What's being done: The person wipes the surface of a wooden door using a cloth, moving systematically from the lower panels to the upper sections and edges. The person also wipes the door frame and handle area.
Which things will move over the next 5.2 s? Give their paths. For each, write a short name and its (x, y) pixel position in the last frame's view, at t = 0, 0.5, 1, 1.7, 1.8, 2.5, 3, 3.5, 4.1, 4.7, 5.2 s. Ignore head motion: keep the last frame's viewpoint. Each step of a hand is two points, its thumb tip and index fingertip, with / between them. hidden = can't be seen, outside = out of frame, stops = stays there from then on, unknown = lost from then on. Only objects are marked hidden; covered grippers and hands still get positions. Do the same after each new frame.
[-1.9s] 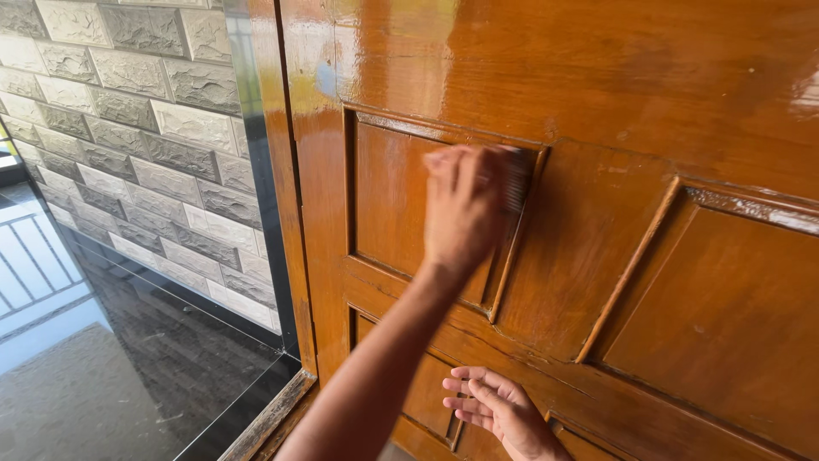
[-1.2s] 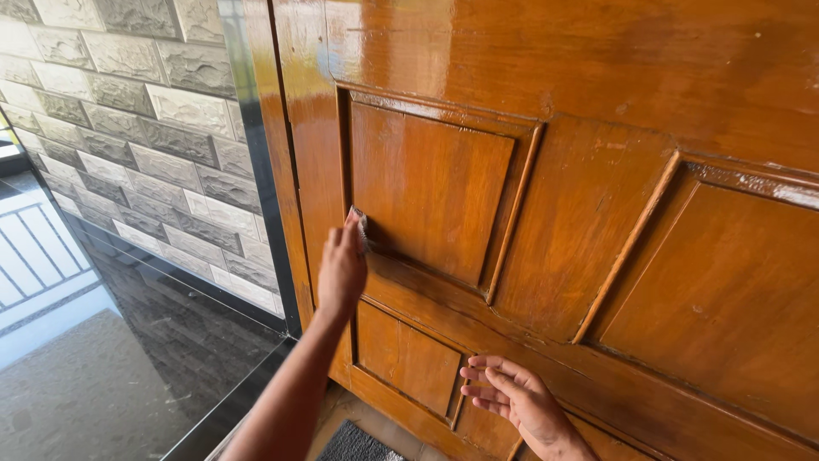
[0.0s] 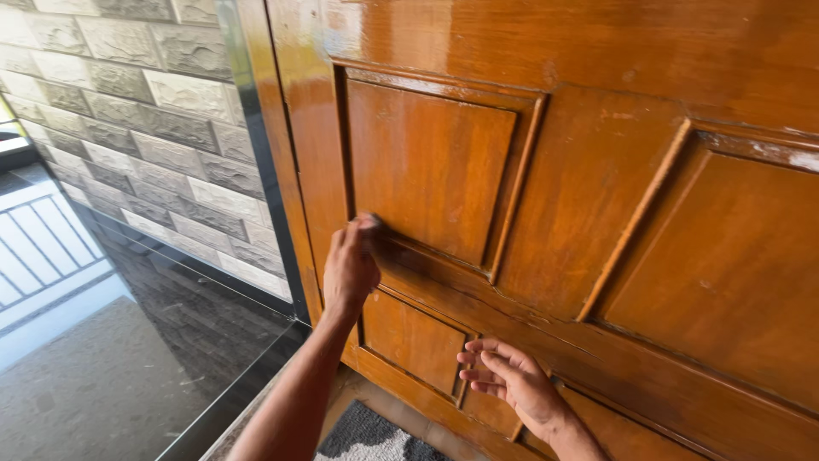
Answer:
red checked cloth: (366, 227) (439, 318) (382, 299) (376, 330) (358, 302) (534, 292) (621, 181) (632, 279) (626, 351) (679, 380) outside
left hand: (360, 248)/(361, 221) (434, 329)/(435, 307) (372, 306)/(382, 290) (351, 304)/(367, 303) (349, 281)/(355, 278) (542, 333)/(581, 297) (631, 231)/(697, 180) (641, 336)/(694, 313) (630, 341)/(691, 357) (675, 393)/(690, 368) outside
right hand: (487, 354)/(470, 350) (502, 370)/(484, 367) (504, 373)/(486, 369) (472, 370)/(456, 367) (468, 371)/(452, 368) (570, 410)/(547, 400) (656, 401)/(624, 388) (777, 440)/(734, 417) (770, 433)/(731, 408) (766, 440)/(732, 417) outside

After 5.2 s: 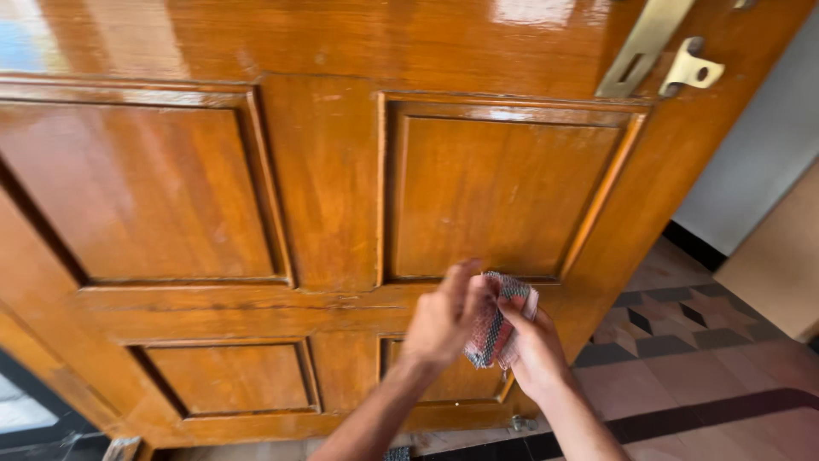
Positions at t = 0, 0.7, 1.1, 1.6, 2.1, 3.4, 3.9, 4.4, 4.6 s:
red checked cloth: (499, 318) (463, 303) (450, 171) (521, 131) (401, 257) outside (74, 121) outside (27, 239)
left hand: (478, 282)/(475, 266) (405, 299)/(403, 296) (387, 206)/(386, 199) (363, 168)/(362, 168) (321, 239)/(322, 209) (29, 58)/outside outside outside outside
right hand: (506, 300)/(496, 293) (466, 321)/(472, 281) (461, 191)/(458, 159) (528, 143)/(524, 113) (397, 277)/(377, 248) outside (85, 164)/(23, 118) outside (50, 268)/outside

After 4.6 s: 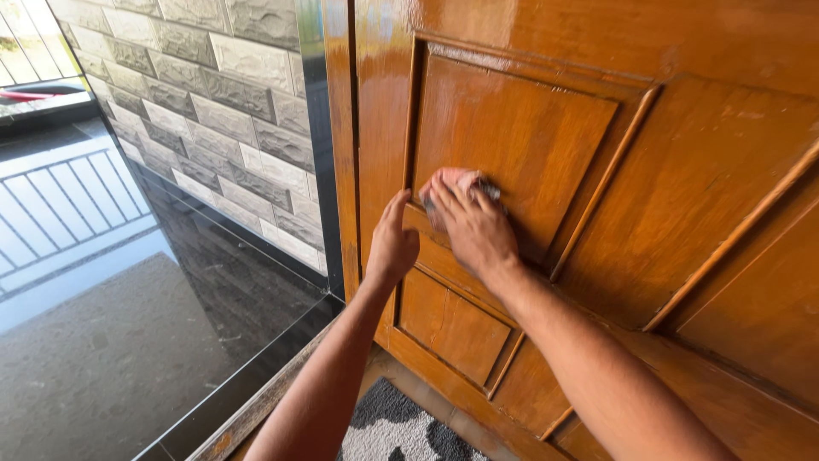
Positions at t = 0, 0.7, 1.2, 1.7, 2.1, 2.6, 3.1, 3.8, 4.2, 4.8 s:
red checked cloth: (457, 191) (531, 361) (551, 404) outside outside outside outside outside outside outside
left hand: (405, 232)/(407, 190) (476, 351)/(469, 300) (503, 350)/(475, 301) outside outside outside/(721, 437) outside/(620, 454) outside/(644, 457) outside outside
right hand: (455, 215)/(435, 185) (530, 385)/(516, 354) (556, 426)/(536, 386) outside outside outside outside outside outside outside

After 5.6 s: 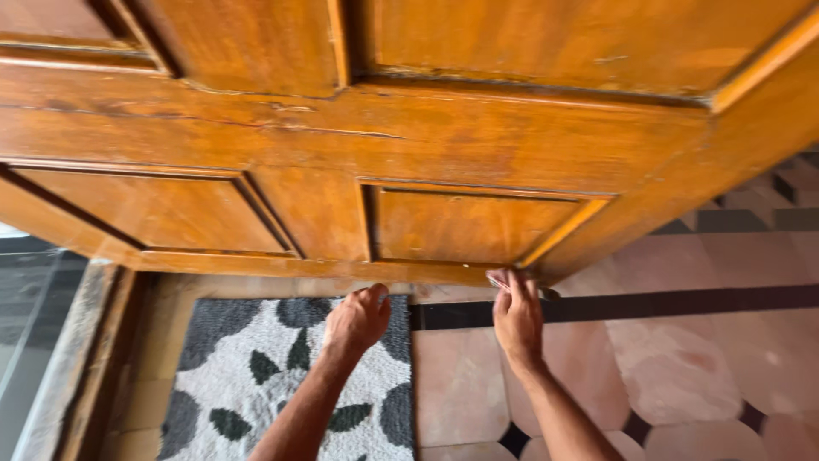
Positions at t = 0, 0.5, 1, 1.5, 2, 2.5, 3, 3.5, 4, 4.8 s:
red checked cloth: (504, 279) (552, 358) (619, 345) (545, 306) (542, 302) (543, 310) (536, 321) (580, 331) (546, 337) (535, 322)
metal door stopper: (548, 293) (548, 293) (561, 278) (561, 274) (562, 267) (562, 256) (562, 256) (562, 256) (563, 290) (553, 307)
left hand: (386, 298)/(383, 293) (504, 326)/(492, 334) (568, 290)/(555, 307) (523, 313)/(513, 327) (525, 320)/(516, 333) (519, 317)/(509, 327) stops
right hand: (506, 292)/(507, 278) (563, 348)/(557, 346) (633, 337)/(631, 332) (552, 323)/(550, 305) (548, 326)/(544, 306) (544, 333)/(546, 316) (542, 343)/(535, 326) (581, 311)/(569, 325) (543, 335)/(543, 329) (540, 296)/(537, 301)

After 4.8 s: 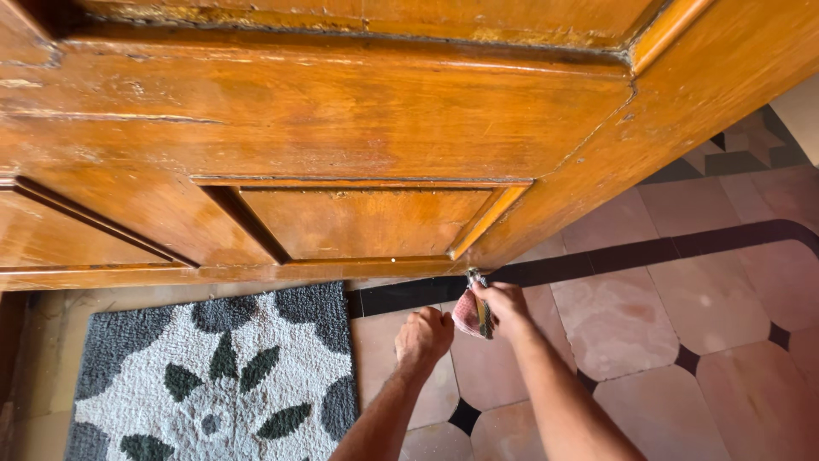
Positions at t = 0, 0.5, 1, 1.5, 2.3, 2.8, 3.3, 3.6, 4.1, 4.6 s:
red checked cloth: (470, 312) (472, 313) (472, 314) (462, 285) (434, 288) (412, 279) (382, 267) (287, 256) (258, 250) (250, 250)
metal door stopper: (482, 307) (477, 299) (453, 280) stops
left hand: (448, 314)/(436, 323) (436, 306)/(428, 317) (414, 305)/(404, 318) (358, 302)/(350, 316) (350, 305)/(343, 320) (319, 305)/(316, 325) (289, 292)/(285, 306) (238, 283)/(232, 298) (223, 279)/(220, 302) (222, 279)/(220, 304)
right hand: (475, 285)/(472, 289) (486, 290)/(475, 294) (492, 291)/(484, 304) (483, 272)/(475, 273) (440, 275)/(437, 277) (422, 268)/(436, 266) (386, 270)/(396, 247) (285, 266)/(294, 242) (264, 259)/(265, 243) (264, 258)/(257, 244)

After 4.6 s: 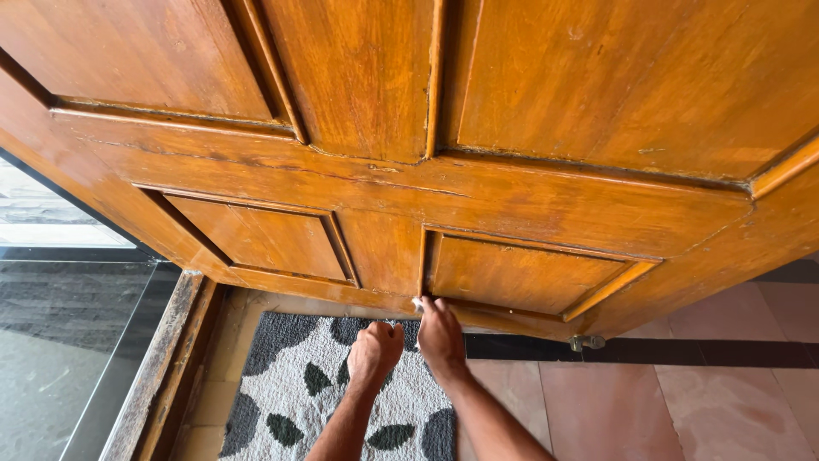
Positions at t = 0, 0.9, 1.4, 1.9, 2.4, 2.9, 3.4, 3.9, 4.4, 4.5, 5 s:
red checked cloth: (421, 305) (466, 356) (533, 337) (421, 322) (441, 333) (373, 326) (136, 232) outside hidden hidden hidden
left hand: (397, 327)/(393, 348) (429, 348)/(419, 360) (426, 340)/(421, 357) (411, 346)/(406, 365) (433, 320)/(418, 315) (361, 320)/(360, 317) (137, 221)/(136, 206) unknown
right hand: (432, 313)/(425, 300) (486, 350)/(477, 339) (540, 320)/(541, 311) (438, 321)/(428, 316) (460, 331)/(444, 323) (415, 297)/(373, 314) (184, 281)/(180, 230) outside unknown

